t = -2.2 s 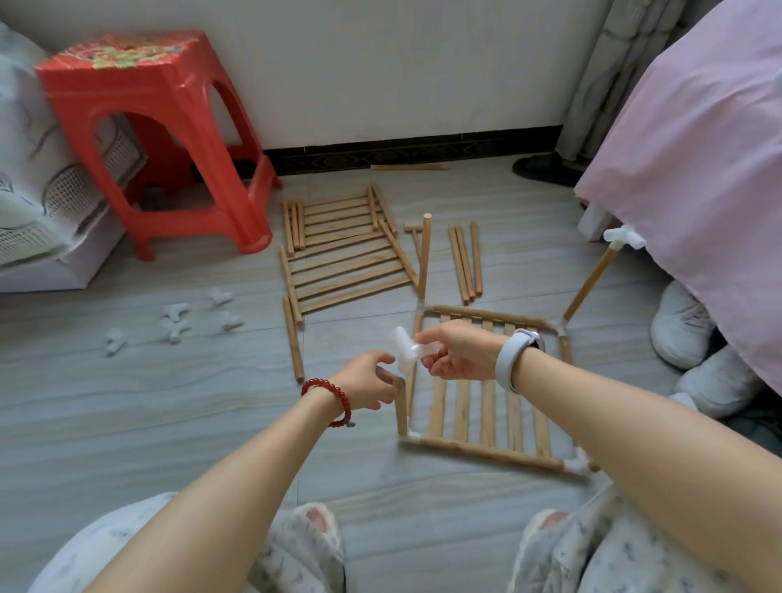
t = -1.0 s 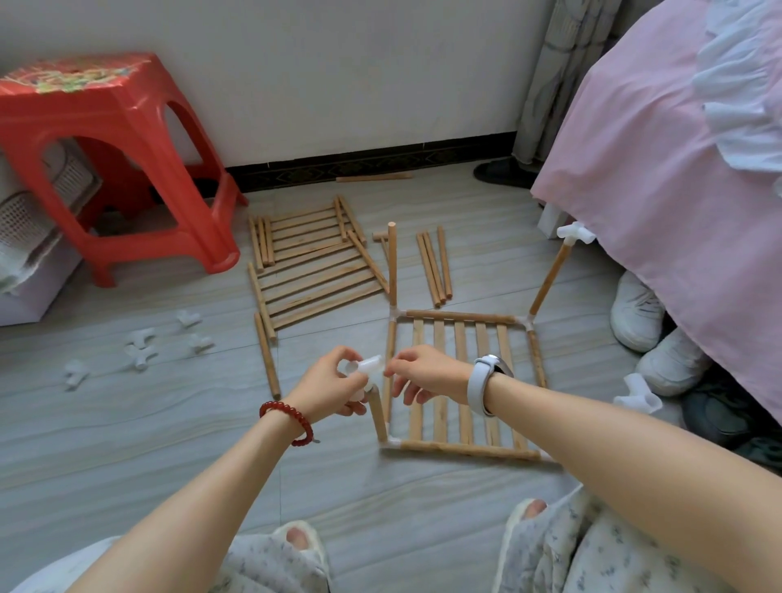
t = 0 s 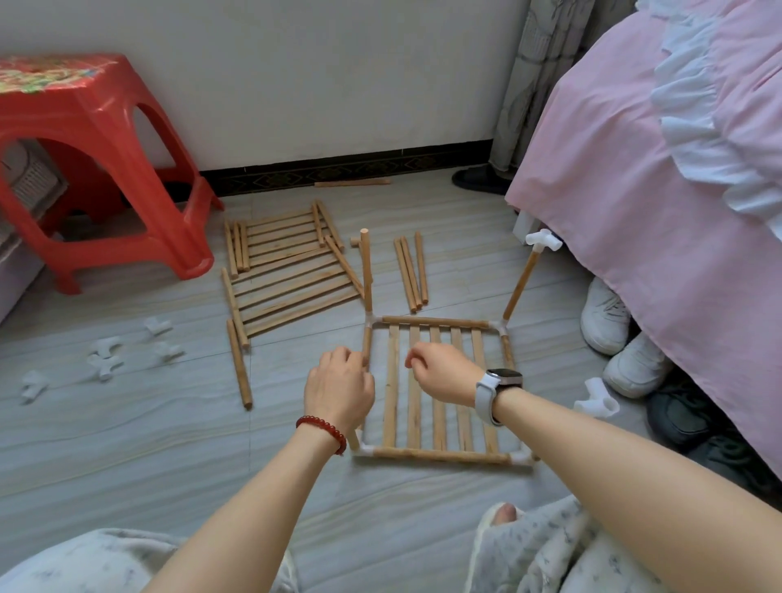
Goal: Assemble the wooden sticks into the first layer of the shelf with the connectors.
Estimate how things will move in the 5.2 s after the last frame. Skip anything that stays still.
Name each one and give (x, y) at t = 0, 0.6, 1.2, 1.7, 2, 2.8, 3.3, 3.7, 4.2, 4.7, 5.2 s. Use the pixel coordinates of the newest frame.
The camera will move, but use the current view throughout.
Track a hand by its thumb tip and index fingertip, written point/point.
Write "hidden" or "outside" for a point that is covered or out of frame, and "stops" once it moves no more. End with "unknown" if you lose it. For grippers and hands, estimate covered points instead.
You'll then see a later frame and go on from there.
white plastic corner connector: (169, 352) (169, 352) (169, 352) (169, 352) (167, 350) (297, 272) (368, 226) (378, 212) (368, 216) (363, 229) (353, 237)
left hand: (362, 361)/(363, 354) (385, 364)/(374, 364) (72, 362)/(94, 362) (148, 416)/(130, 402) (160, 409)/(139, 400) (239, 297)/(243, 287) (284, 253)/(288, 243) (358, 243)/(344, 220) (365, 240)/(374, 227) (355, 217)/(366, 228) (344, 223)/(356, 234)
right hand: (414, 355)/(407, 363) (431, 354)/(423, 360) (198, 317)/(199, 327) (179, 358)/(168, 346) (173, 360)/(164, 356) (292, 279)/(291, 271) (359, 232)/(367, 217) (376, 216)/(383, 199) (362, 224)/(366, 205) (383, 230)/(377, 230) (458, 228)/(451, 229)

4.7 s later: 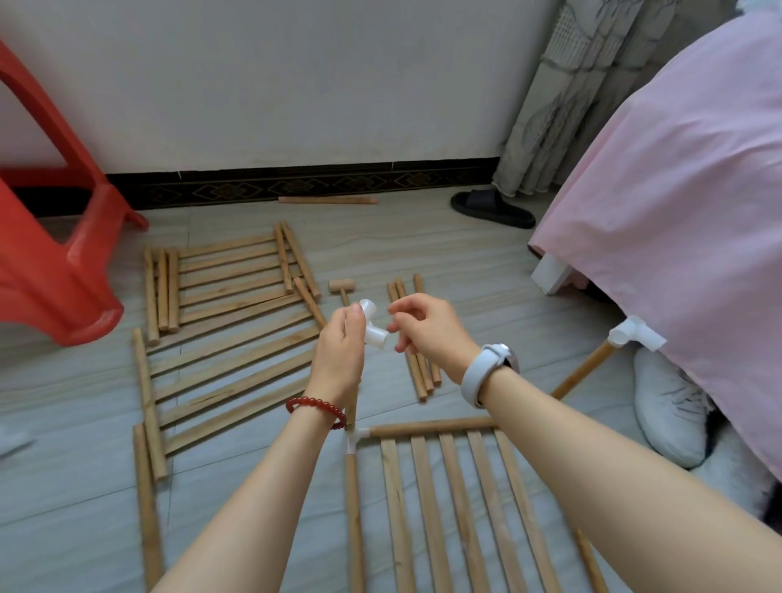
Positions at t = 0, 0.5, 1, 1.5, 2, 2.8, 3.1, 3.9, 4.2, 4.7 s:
white plastic corner connector: (371, 325) (355, 341) (368, 337) (379, 333) (390, 330) (369, 344) stops
five-slat wooden panel: (232, 377) (232, 377) (232, 377) (232, 377) (232, 377) (232, 377) (237, 363) (224, 369) (165, 420) outside
left hand: (356, 300)/(373, 318) (337, 310)/(356, 327) (373, 292)/(375, 330) (394, 323)/(376, 327) (399, 325)/(379, 329) (170, 422)/(168, 414) (152, 436)/(133, 428) (104, 447)/(110, 439) outside/(7, 537) unknown
right hand: (400, 317)/(387, 313) (522, 320)/(504, 315) (588, 314)/(611, 342) (597, 302)/(597, 331) (628, 303)/(604, 323) (278, 330)/(278, 343) (242, 405)/(237, 398) (248, 401)/(246, 406) (210, 444)/(207, 443) (125, 544)/(80, 525)

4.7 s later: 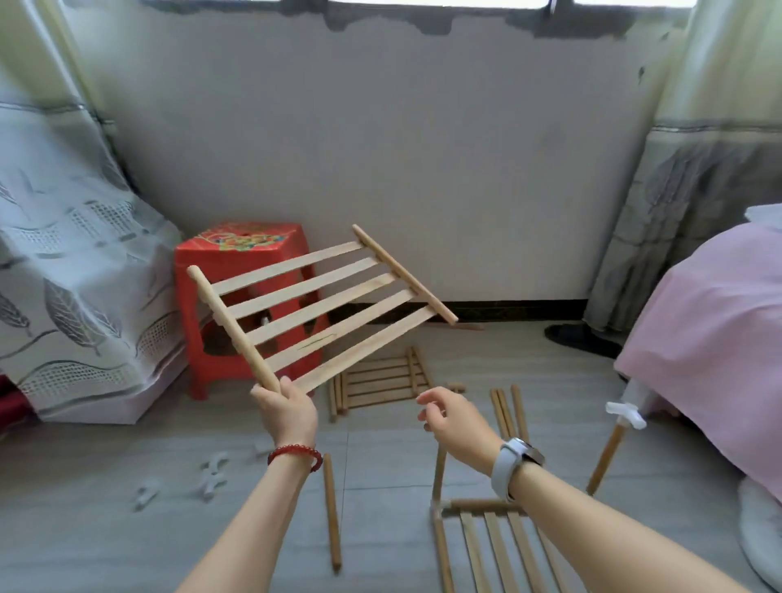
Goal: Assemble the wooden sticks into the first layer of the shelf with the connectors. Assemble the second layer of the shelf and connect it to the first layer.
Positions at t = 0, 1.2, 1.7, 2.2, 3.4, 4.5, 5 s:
five-slat wooden panel: (324, 308) (632, 436) (638, 472) (626, 494) (569, 484) (558, 499) (529, 514)
left hand: (281, 373)/(272, 379) (538, 434)/(536, 430) outside/(500, 592) outside/(449, 574) (446, 562)/(446, 575) (433, 552)/(438, 574) (432, 544)/(425, 574)
right hand: (430, 401)/(413, 399) (588, 527)/(588, 432) (593, 539)/(580, 461) (573, 571)/(555, 493) (524, 558)/(506, 483) (520, 579)/(495, 499) (623, 502)/(620, 466)

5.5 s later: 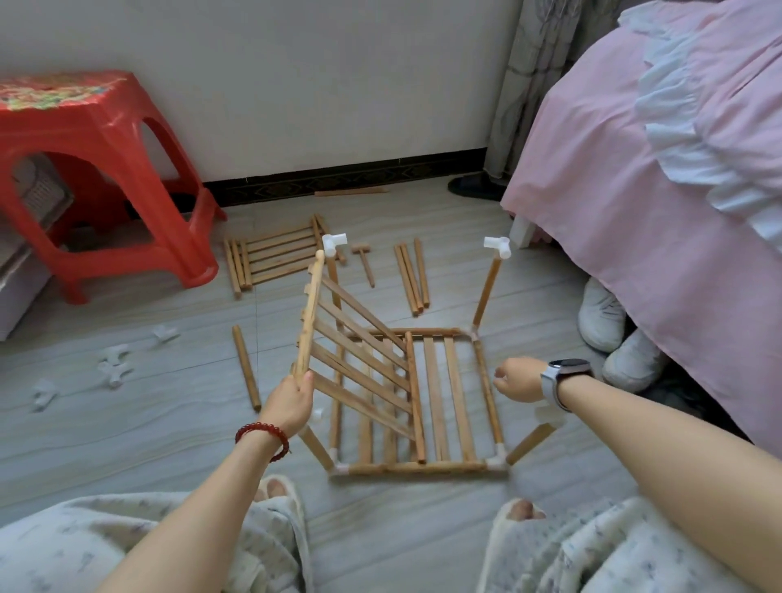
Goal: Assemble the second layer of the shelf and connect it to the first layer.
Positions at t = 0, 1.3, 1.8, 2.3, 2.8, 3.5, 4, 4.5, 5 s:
white plastic corner connector: (313, 416) (265, 269) stops
wooden shelf base with upright sticks: (422, 401) (422, 401) (422, 401) (422, 401) (375, 424) (379, 414) (377, 410) (377, 402) (377, 402)
five-slat wooden panel: (363, 357) (307, 355) (323, 349) (366, 328) (365, 329) (385, 335) (376, 334) (369, 334) (374, 328)
left hand: (309, 367)/(307, 397) (324, 424)/(298, 419) (349, 423)/(356, 431) (392, 385)/(408, 390) (489, 475)/(454, 488) (298, 448)/(296, 440) (309, 435)/(304, 431) (315, 429)/(315, 420) (316, 426)/(318, 410)
right hand: (496, 376)/(503, 383) (418, 383)/(411, 381) (432, 393)/(425, 390) (449, 393)/(439, 410) (439, 390)/(443, 396) (345, 420)/(346, 409) (341, 416)/(336, 417) (354, 409)/(350, 423) (430, 369)/(429, 371)

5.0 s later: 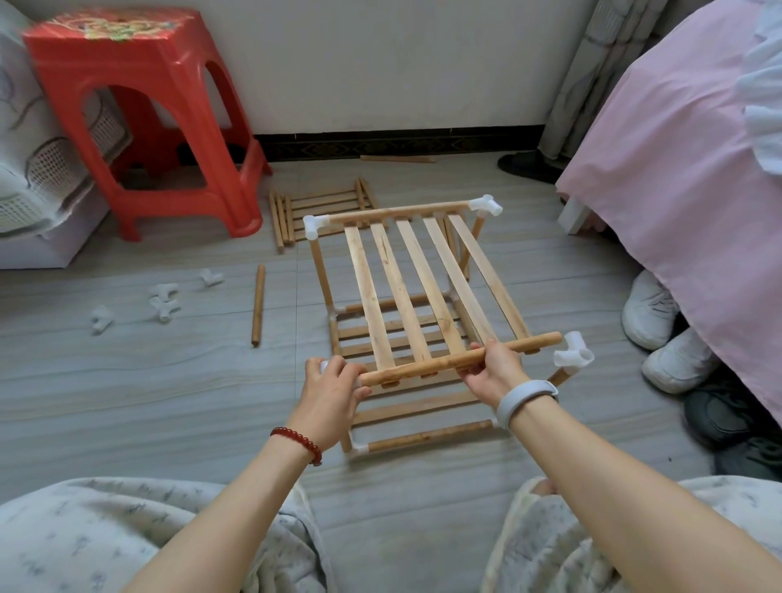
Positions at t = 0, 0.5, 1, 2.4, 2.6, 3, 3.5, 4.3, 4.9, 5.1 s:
white plastic corner connector: (485, 205) (485, 205) (485, 205) (485, 205) (485, 205) (485, 205) (485, 205) (499, 280) (497, 276) (511, 274)
wooden shelf base with upright sticks: (413, 373) (413, 373) (413, 373) (413, 373) (413, 373) (408, 358) (401, 356) (383, 393) (394, 374) (394, 374)
five-slat wooden panel: (428, 291) (430, 296) (429, 282) (421, 296) (421, 296) (419, 291) (410, 291) (350, 309) (352, 292) (355, 291)
left hand: (367, 377)/(368, 363) (363, 382)/(359, 353) (479, 363)/(491, 332) (512, 363)/(525, 354) (509, 363)/(526, 353) (491, 370)/(482, 372) (468, 377)/(464, 377) (406, 311)/(407, 320) (479, 262)/(477, 263) (483, 267)/(481, 268)
right hand: (481, 338)/(478, 340) (476, 348)/(467, 350) (532, 351)/(513, 353) (557, 329)/(544, 348) (555, 330)/(541, 348) (546, 320)/(519, 341) (506, 346)/(489, 370) (504, 271)/(502, 265) (490, 275)/(490, 272) (504, 273)/(503, 278)

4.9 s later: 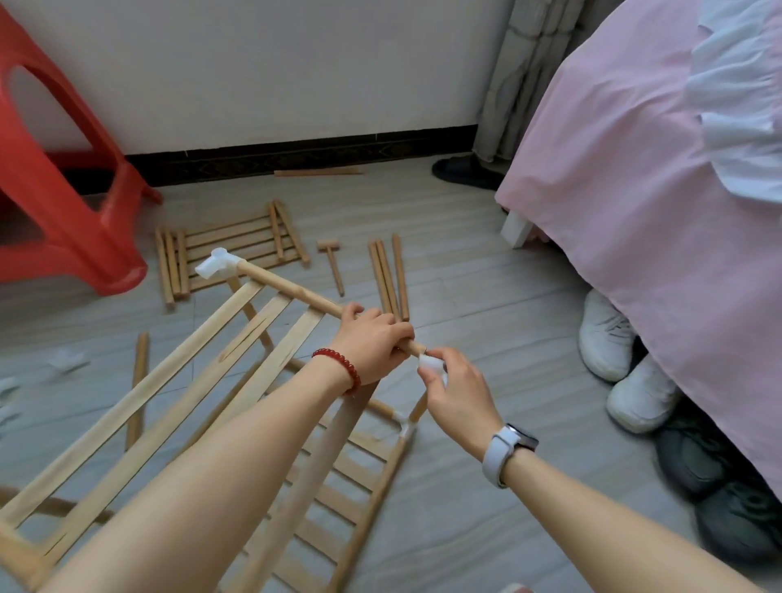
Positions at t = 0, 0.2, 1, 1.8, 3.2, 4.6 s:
white plastic corner connector: (433, 367) (449, 362) (426, 368) (411, 355) hidden hidden
wooden shelf base with upright sticks: (318, 483) (318, 483) (318, 483) (318, 483) (231, 481) (276, 371)
five-slat wooden panel: (232, 410) (234, 411) (234, 423) (241, 400) (178, 361) (198, 350)
left hand: (411, 338)/(409, 335) (416, 348)/(413, 345) (414, 353)/(424, 342) (368, 305)/(351, 343) (258, 414)/(257, 357) (323, 257)/(300, 222)
right hand: (425, 360)/(425, 350) (443, 353)/(444, 356) (435, 350)/(421, 349) (443, 334)/(425, 329) (322, 398)/(336, 347) (391, 312)/(387, 307)

